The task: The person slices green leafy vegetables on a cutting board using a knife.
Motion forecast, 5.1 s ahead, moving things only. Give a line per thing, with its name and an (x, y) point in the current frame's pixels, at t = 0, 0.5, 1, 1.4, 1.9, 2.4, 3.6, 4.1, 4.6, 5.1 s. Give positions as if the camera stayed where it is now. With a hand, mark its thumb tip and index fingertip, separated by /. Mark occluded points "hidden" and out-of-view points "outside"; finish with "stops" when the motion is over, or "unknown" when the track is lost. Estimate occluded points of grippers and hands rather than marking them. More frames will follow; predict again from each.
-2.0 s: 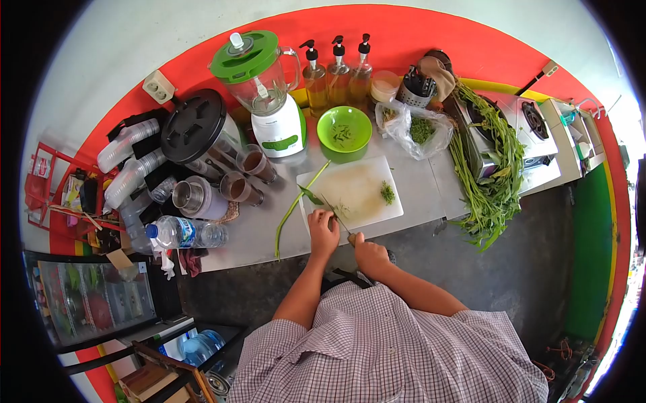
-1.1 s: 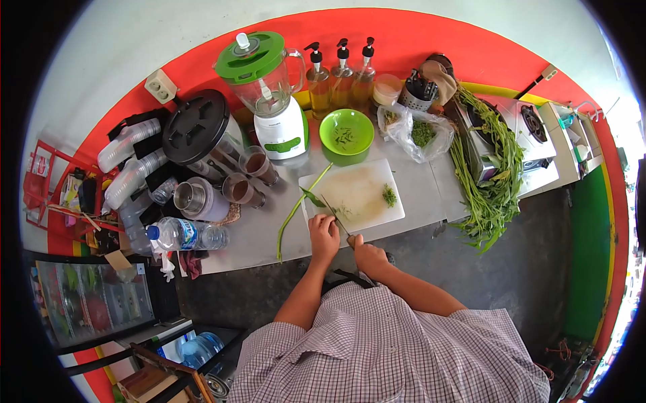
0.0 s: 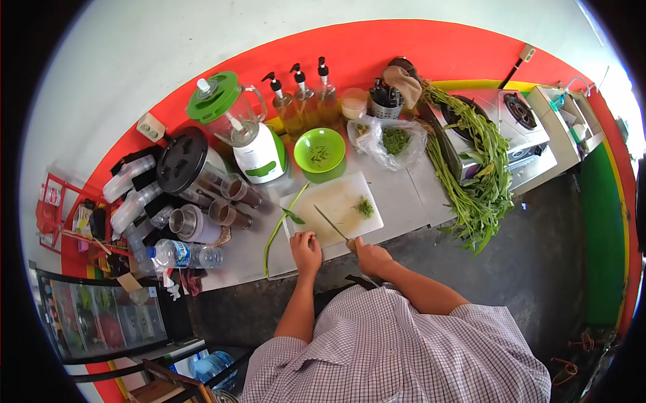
kitchen knife with wooden handle: (336, 229) (358, 221) (357, 219) (337, 228) (335, 228) stops
left hand: (313, 239)/(313, 235) (311, 242)/(313, 238) (330, 231)/(333, 229) (329, 234)/(331, 229) (329, 235)/(329, 229) stops
right hand: (363, 258)/(363, 246) (375, 256)/(377, 244) (374, 255)/(379, 241) (355, 267)/(360, 250) (358, 262)/(359, 246) (358, 263)/(359, 244) (355, 261)/(357, 249) stops

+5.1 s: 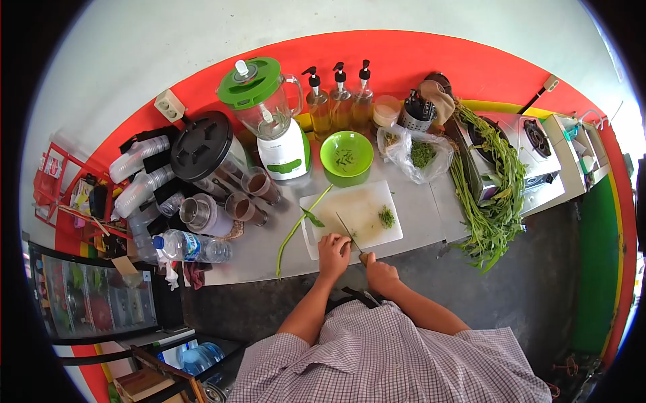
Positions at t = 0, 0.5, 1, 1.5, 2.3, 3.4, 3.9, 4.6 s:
kitchen knife with wooden handle: (352, 239) (351, 237) (350, 236) (352, 240) (353, 230) (375, 232) (388, 222) (399, 223)
green leaf: (314, 219) (314, 219) (314, 219) (314, 219) (314, 219) (314, 219) (314, 219) (348, 226)
left hand: (348, 245)/(349, 239) (348, 248)/(349, 243) (346, 247)/(346, 242) (347, 247)/(346, 243) (335, 245)/(336, 244) (333, 249)/(336, 246) (331, 242)/(328, 237) (350, 228)/(350, 223)
right hand: (372, 274)/(375, 259) (373, 274)/(376, 258) (372, 272)/(374, 257) (372, 279)/(375, 263) (369, 268)/(376, 254) (394, 264)/(396, 253) (402, 259)/(407, 244) (399, 262)/(408, 247)

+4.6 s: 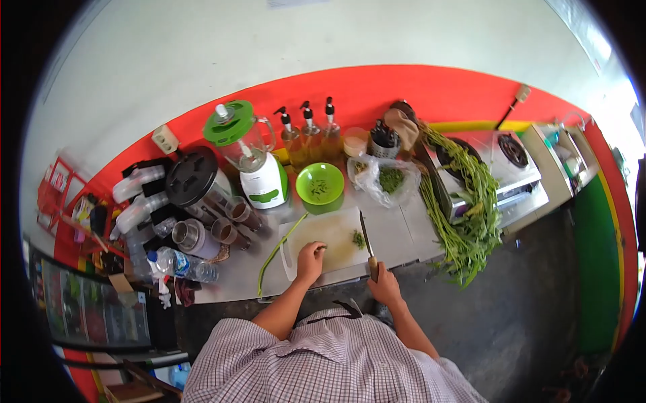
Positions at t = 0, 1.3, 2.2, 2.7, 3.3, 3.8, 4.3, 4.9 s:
kitchen knife with wooden handle: (368, 245) (348, 253) (340, 258) (342, 258) (339, 253) stops
green leaf: (321, 249) (330, 254) stops
left hand: (322, 250)/(322, 246) (324, 275)/(325, 255) (327, 279)/(330, 256) stops
right hand: (370, 280)/(379, 267) (355, 278)/(365, 273) (353, 286)/(358, 279) (355, 287)/(360, 279) (353, 283)/(358, 274) stops

